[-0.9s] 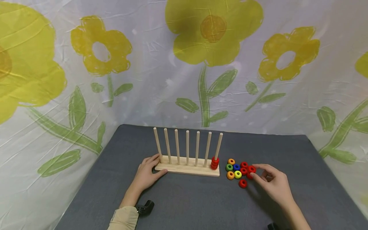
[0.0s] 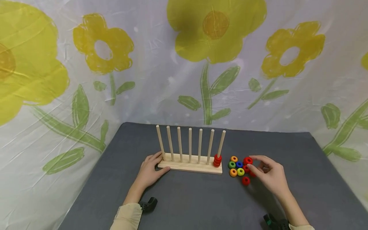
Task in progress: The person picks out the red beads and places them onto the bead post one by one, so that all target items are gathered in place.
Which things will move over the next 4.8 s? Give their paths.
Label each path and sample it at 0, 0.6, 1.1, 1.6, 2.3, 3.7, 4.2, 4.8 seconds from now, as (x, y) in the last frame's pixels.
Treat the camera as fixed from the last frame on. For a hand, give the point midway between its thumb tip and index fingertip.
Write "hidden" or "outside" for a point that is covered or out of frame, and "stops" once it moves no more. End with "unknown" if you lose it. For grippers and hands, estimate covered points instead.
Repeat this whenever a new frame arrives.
red ring bead: (248, 160) (249, 157) (247, 153) (245, 150) (244, 146) (241, 139) (239, 137) (238, 135)
right hand: (242, 161) (244, 158) (241, 154) (240, 151) (238, 147) (235, 140) (234, 138) (233, 137)

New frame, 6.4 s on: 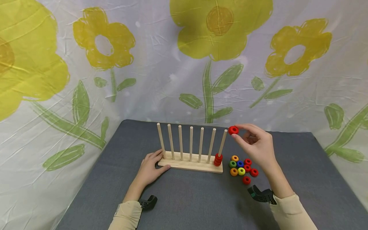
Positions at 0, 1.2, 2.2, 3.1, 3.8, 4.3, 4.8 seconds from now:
red ring bead: (233, 130) (227, 130) (219, 154) stops
right hand: (228, 131) (221, 131) (222, 132) (233, 145) (238, 151) (243, 156) (247, 163)

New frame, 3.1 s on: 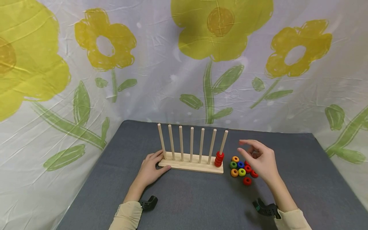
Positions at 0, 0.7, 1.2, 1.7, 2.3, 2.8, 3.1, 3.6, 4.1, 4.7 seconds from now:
right hand: (233, 145) (238, 152) (243, 157) (248, 164) (252, 167) (249, 169) stops

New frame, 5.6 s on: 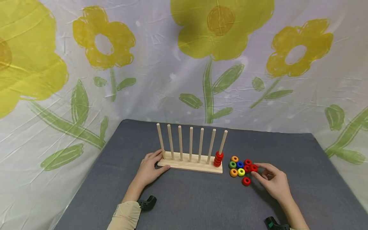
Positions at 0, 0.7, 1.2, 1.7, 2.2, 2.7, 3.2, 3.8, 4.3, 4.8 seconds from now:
red ring bead: (254, 168) (251, 166) (249, 163) (246, 161) (245, 159) (244, 158) (242, 156) (240, 154) stops
right hand: (247, 168) (244, 165) (242, 163) (239, 161) (238, 159) (237, 157) (236, 156) (234, 154) stops

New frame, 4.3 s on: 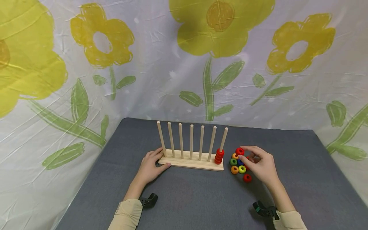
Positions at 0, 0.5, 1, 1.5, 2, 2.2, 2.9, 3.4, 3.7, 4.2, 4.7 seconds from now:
red ring bead: (240, 151) (239, 151) (238, 150) (234, 149) (231, 147) (230, 147) (231, 145) (232, 143) (232, 142) (232, 141) (233, 139)
right hand: (234, 152) (233, 151) (232, 150) (228, 149) (225, 148) (224, 148) (225, 146) (226, 144) (226, 143) (226, 142) (228, 140)

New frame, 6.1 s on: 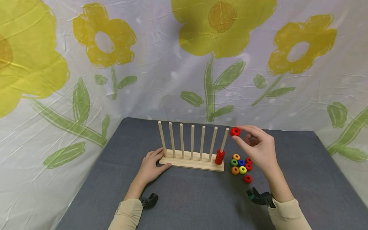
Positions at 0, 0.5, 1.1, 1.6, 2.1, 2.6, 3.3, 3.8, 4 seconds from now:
red ring bead: (235, 132) (232, 129) (229, 128) (227, 130) (222, 150) stops
right hand: (230, 133) (226, 129) (223, 128) (222, 131) (223, 130) (227, 136) (232, 145) (236, 152) (237, 154)

